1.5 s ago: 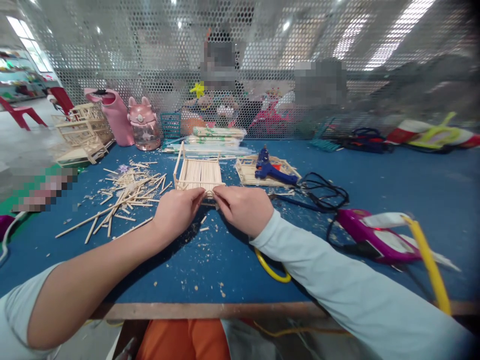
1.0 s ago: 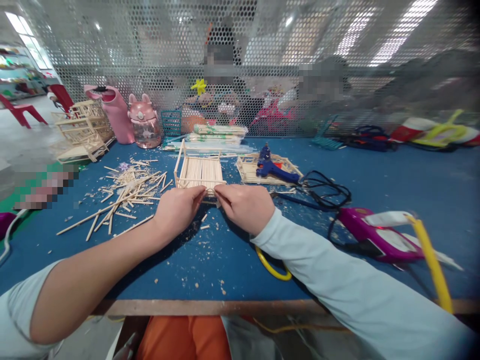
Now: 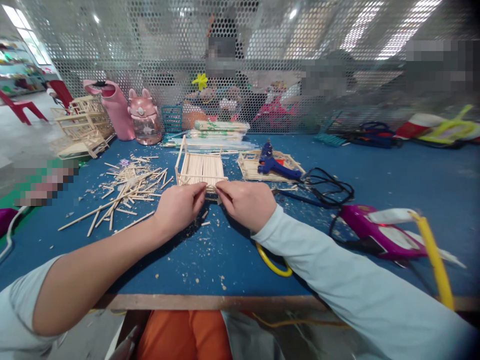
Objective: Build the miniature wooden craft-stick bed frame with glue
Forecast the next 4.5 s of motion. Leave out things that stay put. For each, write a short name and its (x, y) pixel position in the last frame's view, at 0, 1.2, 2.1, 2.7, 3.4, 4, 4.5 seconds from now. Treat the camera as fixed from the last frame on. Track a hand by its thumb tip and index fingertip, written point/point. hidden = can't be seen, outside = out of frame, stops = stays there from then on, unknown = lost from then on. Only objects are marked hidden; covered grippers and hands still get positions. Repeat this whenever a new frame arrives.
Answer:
blue hot glue gun: (273, 165) (273, 165) (283, 147) (299, 138) (267, 179) hidden hidden
short wooden stick piece: (211, 186) (213, 209) (211, 218) (210, 223) (202, 213) stops
left hand: (205, 192)/(206, 189) (211, 216)/(212, 219) (230, 347)/(228, 338) (205, 223)/(209, 228) (201, 215)/(201, 222) stops
right hand: (217, 191)/(218, 191) (244, 178)/(239, 182) (271, 156)/(275, 149) (301, 135)/(286, 142) (267, 193)/(276, 203) unknown

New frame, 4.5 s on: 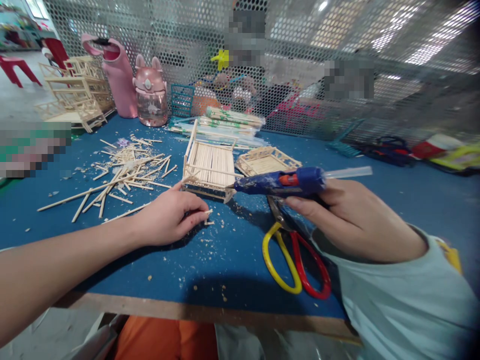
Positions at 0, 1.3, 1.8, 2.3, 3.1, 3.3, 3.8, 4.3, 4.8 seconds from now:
blue hot glue gun: hidden (293, 177) (284, 157) (268, 164) stops
short wooden stick piece: (209, 212) (209, 212) (207, 202) (218, 200) (239, 187) (235, 185) (231, 184) stops
left hand: (208, 215)/(206, 222) (208, 217)/(207, 224) (203, 205)/(203, 212) (218, 204)/(220, 210) (205, 209)/(204, 215) stops

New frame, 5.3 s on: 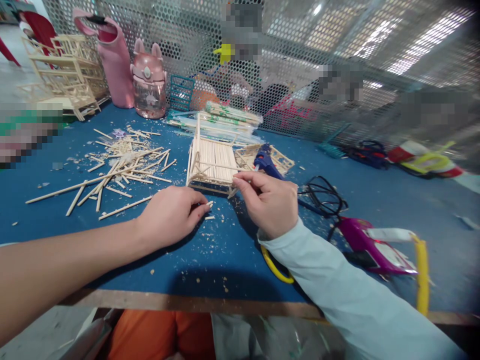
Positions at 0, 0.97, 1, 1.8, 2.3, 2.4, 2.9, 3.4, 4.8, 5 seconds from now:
left hand: (206, 206)/(206, 212) (222, 183)/(213, 183) (222, 182)/(213, 182) (224, 194)/(217, 193) (199, 170)/(198, 152) (199, 168)/(197, 149) (206, 178)/(207, 171) (209, 189)/(206, 183) (211, 193)/(206, 192) (211, 192)/(206, 191)
right hand: (236, 178)/(231, 178) (239, 180)/(229, 175) (239, 180)/(229, 175) (235, 194)/(224, 189) (234, 176)/(228, 176) (233, 177)/(228, 175) (233, 179)/(228, 175) (244, 193)/(241, 196) (228, 186)/(226, 184) (227, 185)/(227, 184)

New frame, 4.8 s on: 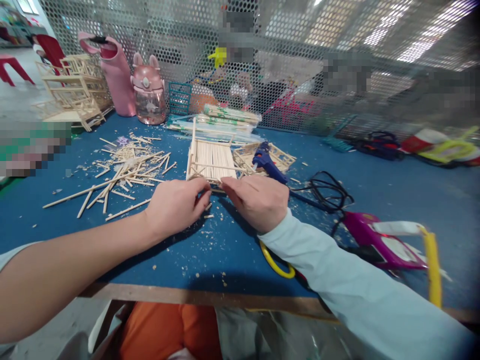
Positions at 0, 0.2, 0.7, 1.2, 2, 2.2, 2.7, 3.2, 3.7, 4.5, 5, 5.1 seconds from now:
left hand: (208, 192)/(204, 192) (208, 192)/(205, 191) (195, 185)/(186, 193) (204, 184)/(204, 180) (220, 178)/(216, 180) (220, 178)/(215, 182) (220, 177)/(211, 186) (219, 178)/(212, 184) (218, 177)/(211, 185) (225, 176)/(220, 181) (225, 176)/(221, 178) (226, 175)/(221, 177)
right hand: (224, 185)/(223, 183) (223, 184)/(224, 183) (227, 182)/(225, 181) (221, 180)/(220, 179) (238, 183)/(227, 172) (241, 181)/(234, 174) (231, 179)/(224, 174) (230, 179)/(221, 175) (231, 177)/(223, 176) (258, 173)/(250, 163) (243, 178)/(240, 175) (236, 177)/(233, 175)

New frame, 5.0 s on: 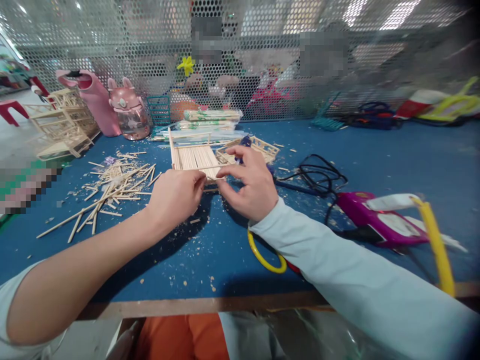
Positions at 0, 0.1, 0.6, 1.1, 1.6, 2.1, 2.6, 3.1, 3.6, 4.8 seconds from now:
left hand: (203, 179)/(203, 181) (203, 178)/(203, 180) (200, 179)/(199, 184) (202, 179)/(202, 183) (200, 179)/(200, 186) (201, 180)/(199, 185) (202, 182)/(201, 182) (201, 186)/(201, 171) (203, 179)/(202, 179) (207, 179)/(203, 180)
right hand: (220, 179)/(217, 176) (214, 179)/(212, 177) (213, 177)/(208, 179) stops

